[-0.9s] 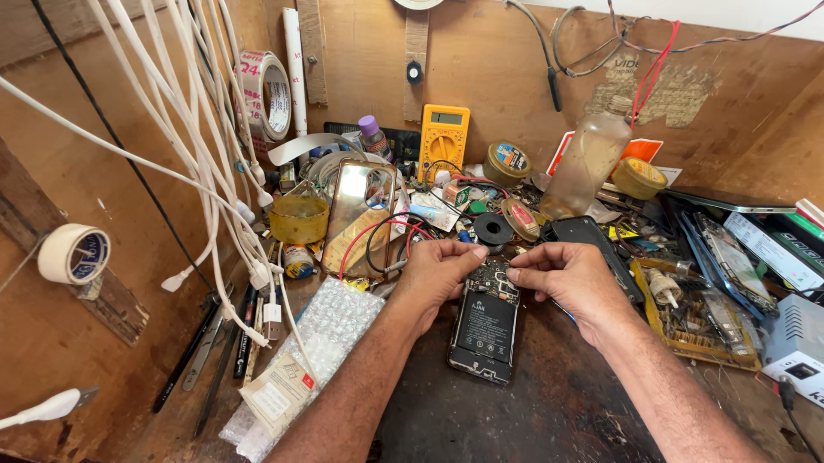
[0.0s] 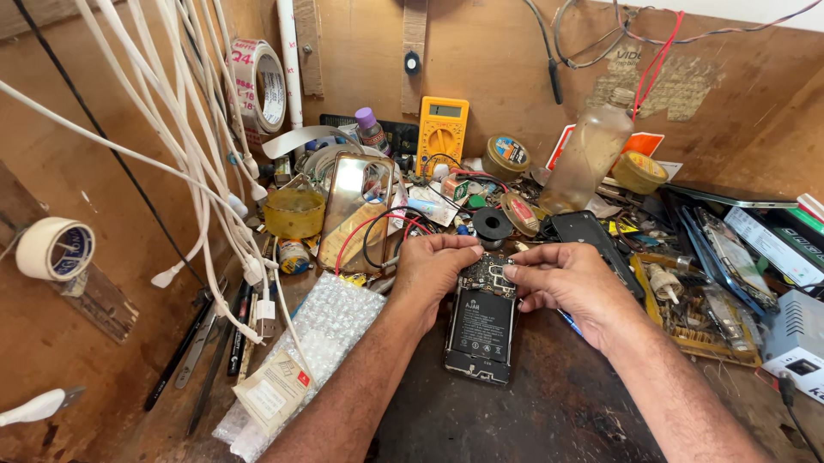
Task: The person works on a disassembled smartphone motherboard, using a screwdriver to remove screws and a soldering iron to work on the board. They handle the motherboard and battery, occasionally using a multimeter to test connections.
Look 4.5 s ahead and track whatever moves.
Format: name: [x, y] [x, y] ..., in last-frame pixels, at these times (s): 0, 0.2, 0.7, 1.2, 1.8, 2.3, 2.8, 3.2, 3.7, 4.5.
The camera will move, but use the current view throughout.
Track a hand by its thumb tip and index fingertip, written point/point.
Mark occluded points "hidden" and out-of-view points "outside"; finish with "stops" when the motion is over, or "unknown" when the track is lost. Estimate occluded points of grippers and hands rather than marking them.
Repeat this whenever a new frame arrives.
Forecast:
left hand: [479, 249]/[477, 245] [483, 250]/[478, 246] [488, 260]/[479, 245] [488, 259]/[478, 241] [490, 262]/[479, 243] [490, 265]/[480, 245] [491, 264]/[479, 246] [489, 264]/[481, 246] [489, 260]/[478, 240] [491, 262]/[487, 260]
right hand: [511, 273]/[511, 267] [510, 275]/[511, 268] [509, 280]/[511, 270] [514, 277]/[511, 270] [501, 264]/[503, 263] [504, 259]/[509, 262] [502, 258]/[506, 270] [503, 257]/[505, 270] [512, 275]/[511, 280] [507, 274]/[515, 275]

